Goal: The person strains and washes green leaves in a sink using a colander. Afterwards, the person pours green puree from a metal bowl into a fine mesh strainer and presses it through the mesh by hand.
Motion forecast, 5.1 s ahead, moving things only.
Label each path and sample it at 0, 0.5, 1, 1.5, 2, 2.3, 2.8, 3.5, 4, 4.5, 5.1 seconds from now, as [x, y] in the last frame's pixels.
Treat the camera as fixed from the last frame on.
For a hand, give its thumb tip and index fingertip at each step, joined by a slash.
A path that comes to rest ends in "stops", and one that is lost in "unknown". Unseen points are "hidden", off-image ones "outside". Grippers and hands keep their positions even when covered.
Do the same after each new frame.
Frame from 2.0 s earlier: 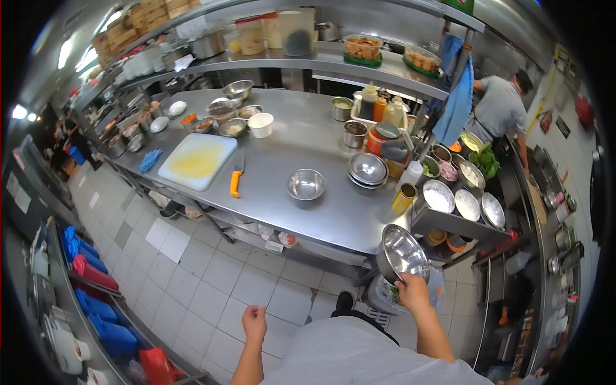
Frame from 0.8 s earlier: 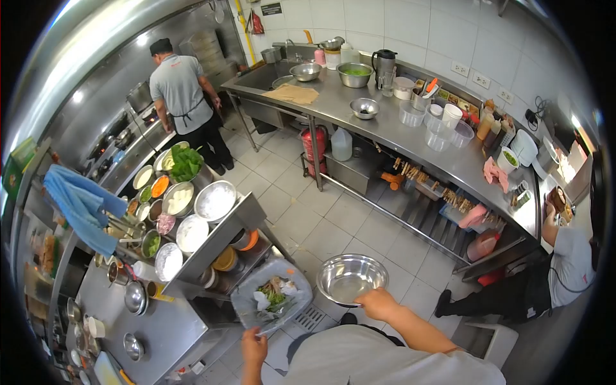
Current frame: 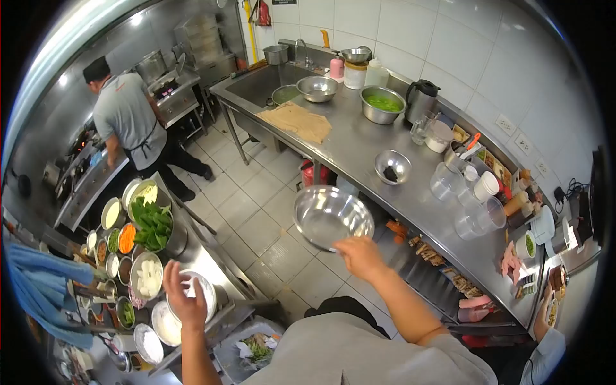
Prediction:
shiny wide steel mixing bowl: [333, 218] [364, 137] [367, 122] stops
perforated steel colander bowl: [317, 89] [317, 89] [317, 89] [321, 79] [336, 81] stops
tan cloth: [296, 121] [296, 121] [296, 121] [309, 123] [307, 121] [304, 107] [298, 104] [265, 87] [272, 103] [273, 97] [273, 90]
left hand: [193, 279]/[177, 261] [233, 186]/[226, 166] [279, 112]/[281, 108] [309, 86]/[310, 84] [320, 86]/[322, 81] [287, 110]/[292, 102] [279, 105]/[276, 101] [263, 75]/[270, 77] [270, 96]/[272, 95] [274, 91]/[274, 85] [260, 63]/[261, 65]
right hand: [344, 251]/[335, 246] [346, 141]/[346, 135] [306, 119]/[325, 118] [319, 117]/[341, 120] [314, 115]/[334, 112] [302, 96]/[316, 89] [288, 91]/[293, 92] [263, 89]/[262, 76] [272, 91]/[271, 92] [270, 87]/[274, 85] [286, 86]/[283, 85]

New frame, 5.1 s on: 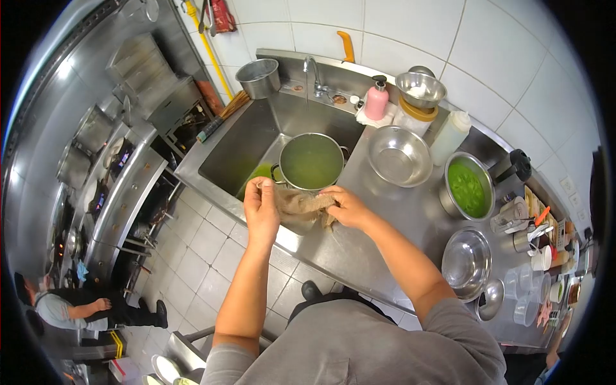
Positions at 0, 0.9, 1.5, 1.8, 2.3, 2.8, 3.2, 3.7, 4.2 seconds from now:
tan cloth: [302, 207] [308, 182] [331, 219] [333, 217] [337, 216] [341, 215] [348, 208] [341, 219] [332, 224]
left hand: [267, 179]/[270, 179] [276, 194]/[267, 195] [334, 280]/[333, 269] [335, 251]/[330, 231] [345, 268]/[334, 239] [348, 279]/[347, 274] [315, 256]/[310, 253] [343, 269]/[340, 261] [256, 275]/[251, 265]
right hand: [331, 204]/[321, 195] [347, 142]/[342, 141] [368, 194]/[369, 190] [337, 183]/[343, 161] [346, 180]/[358, 156] [341, 185]/[351, 161] [326, 270]/[322, 242] [330, 177]/[332, 160] [330, 178]/[335, 155]

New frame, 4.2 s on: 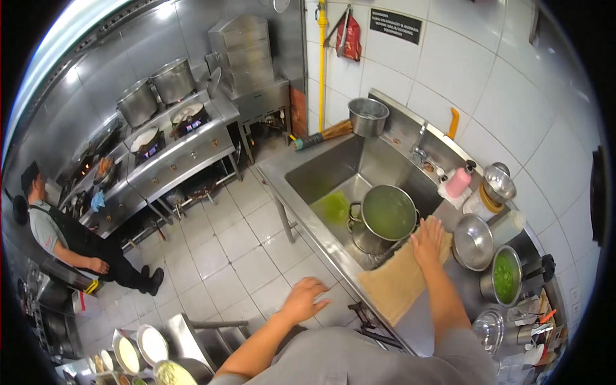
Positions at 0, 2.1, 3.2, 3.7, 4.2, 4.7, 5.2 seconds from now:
tan cloth: [402, 274] [415, 265] stops
fine mesh strainer with handle: [281, 4] outside outside [276, 27] [288, 108] [257, 259] [278, 346]
left hand: [328, 299]/[326, 288] [275, 7]/[278, 10] outside [287, 41]/[292, 41] [276, 87]/[279, 89] [239, 175]/[247, 173] [374, 160]/[386, 157]
right hand: [414, 235]/[424, 218] [205, 197]/[212, 202] [203, 213]/[201, 224] [223, 209]/[223, 218] [235, 153]/[237, 149] [205, 242]/[199, 253] [222, 312]/[219, 310]

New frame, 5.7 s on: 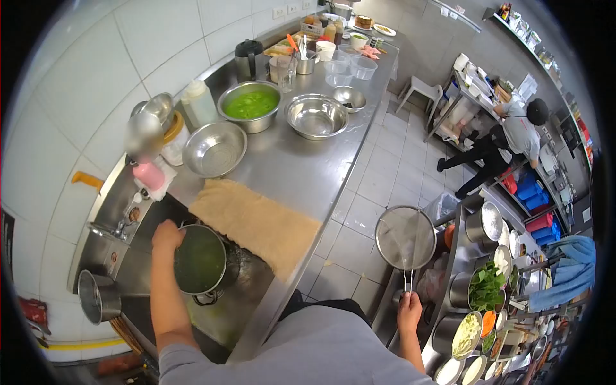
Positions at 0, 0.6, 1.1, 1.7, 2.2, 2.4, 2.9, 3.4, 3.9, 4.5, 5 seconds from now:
shiny wide steel mixing bowl: [317, 116] [315, 116] [323, 144] stops
fine mesh strainer with handle: [405, 238] [367, 119] [335, 126] [329, 125] [331, 128] [331, 127] [336, 125] stops
deep steel bowl of green puree: [250, 105] [250, 105] [250, 105] [250, 104] [259, 108] [263, 102] [274, 108] [277, 107] stops
left hand: [179, 232]/[174, 232] [310, 123]/[299, 122] [297, 140]/[293, 153] [260, 111]/[261, 114] [260, 122]/[257, 124] [263, 116]/[258, 118] [271, 122]/[263, 121] [277, 120]/[268, 118] [277, 121]/[267, 119] [277, 120]/[268, 117] [279, 118]/[272, 114]
right hand: [409, 291]/[402, 297] [396, 155]/[393, 154] [379, 146]/[374, 136] [370, 145]/[364, 136] [372, 146]/[366, 138] stops

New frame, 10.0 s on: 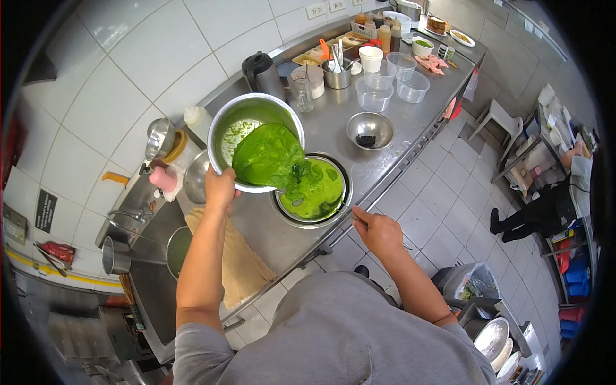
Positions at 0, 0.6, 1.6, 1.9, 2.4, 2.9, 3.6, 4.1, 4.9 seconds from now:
left hand: [232, 170]/[229, 159] [232, 168]/[230, 158] [233, 170]/[231, 158] [233, 169]/[230, 158] [232, 168]/[230, 157] [234, 168]/[231, 157] [235, 168]/[236, 167] [243, 159]/[247, 158] [277, 216]/[273, 214]

